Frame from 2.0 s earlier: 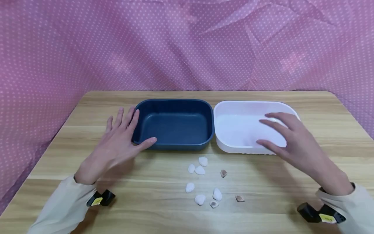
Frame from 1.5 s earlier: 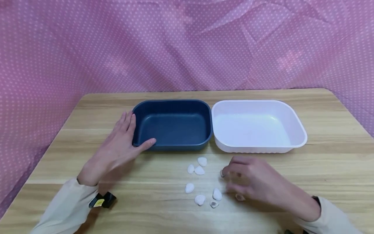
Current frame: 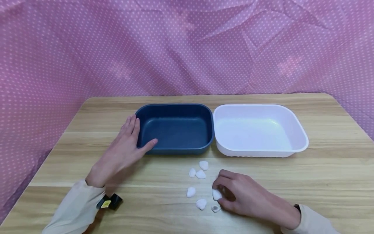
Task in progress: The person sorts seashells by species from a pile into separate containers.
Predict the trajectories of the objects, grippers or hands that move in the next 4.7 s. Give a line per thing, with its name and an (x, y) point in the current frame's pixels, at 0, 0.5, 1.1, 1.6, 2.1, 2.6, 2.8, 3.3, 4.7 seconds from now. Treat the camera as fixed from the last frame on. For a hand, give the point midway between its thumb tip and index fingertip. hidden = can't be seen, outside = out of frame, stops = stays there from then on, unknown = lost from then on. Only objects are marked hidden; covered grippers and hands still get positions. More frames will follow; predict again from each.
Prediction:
white seashell: (217, 194) (216, 189) (208, 169) (200, 155) (187, 146) (177, 137) (175, 135) stops
right hand: (213, 195) (213, 190) (205, 170) (197, 155) (185, 147) (175, 137) (173, 135) (170, 135) (205, 164)

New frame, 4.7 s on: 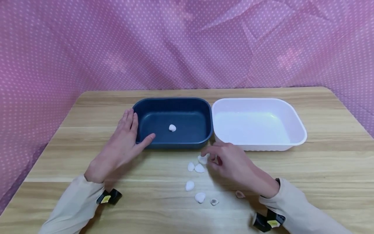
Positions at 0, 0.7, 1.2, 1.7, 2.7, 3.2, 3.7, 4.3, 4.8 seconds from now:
white seashell: (203, 159) (206, 163) (206, 165) (207, 166) (200, 161) (198, 159) (193, 150) (183, 128) (180, 124)
right hand: (204, 159) (202, 164) (203, 165) (205, 165) (200, 161) (198, 160) (194, 150) (182, 129) (179, 124)

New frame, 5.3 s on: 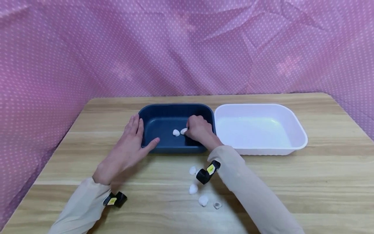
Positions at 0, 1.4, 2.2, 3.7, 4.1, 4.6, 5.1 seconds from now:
white seashell: (200, 173) (200, 173) (201, 173) (199, 171) (196, 165) (194, 142) (190, 133)
right hand: (184, 132) (195, 161) (197, 172) (197, 171) (196, 165) (194, 143) (190, 134)

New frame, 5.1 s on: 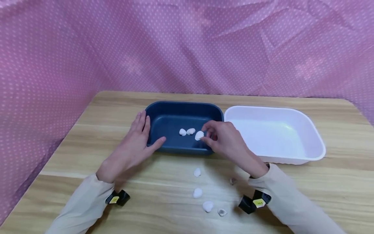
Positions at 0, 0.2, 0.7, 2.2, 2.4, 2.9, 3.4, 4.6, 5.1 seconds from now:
right hand: (199, 136) (196, 134) (200, 137) (202, 162) (201, 168) (196, 174) (196, 175) (197, 174) (194, 170)

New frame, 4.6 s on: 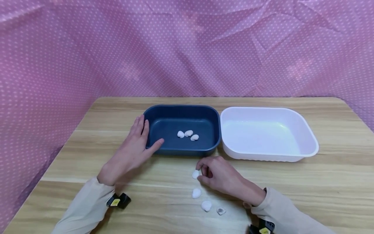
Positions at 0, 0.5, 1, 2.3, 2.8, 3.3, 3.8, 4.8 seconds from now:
small white seashell: (196, 174) (192, 170) (187, 145) (184, 140) stops
white seashell: (196, 194) (196, 194) (196, 194) (196, 194) (196, 194) (196, 194) (198, 193) (202, 188)
left hand: (152, 129) (152, 130) (159, 125) unknown
right hand: (195, 174) (191, 169) (186, 145) (183, 140) (183, 136) (192, 170) (193, 193) (199, 187)

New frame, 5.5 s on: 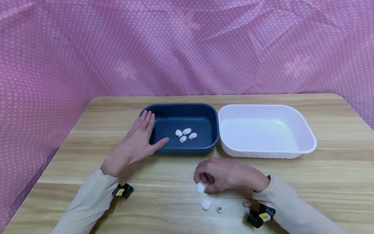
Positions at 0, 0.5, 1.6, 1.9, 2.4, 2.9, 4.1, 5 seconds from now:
white seashell: (200, 188) (200, 189) (200, 187) (199, 186) (198, 185) (197, 184) (185, 127) (182, 125)
right hand: (199, 187) (200, 187) (199, 186) (199, 185) (197, 185) (195, 183) (184, 128) (182, 127)

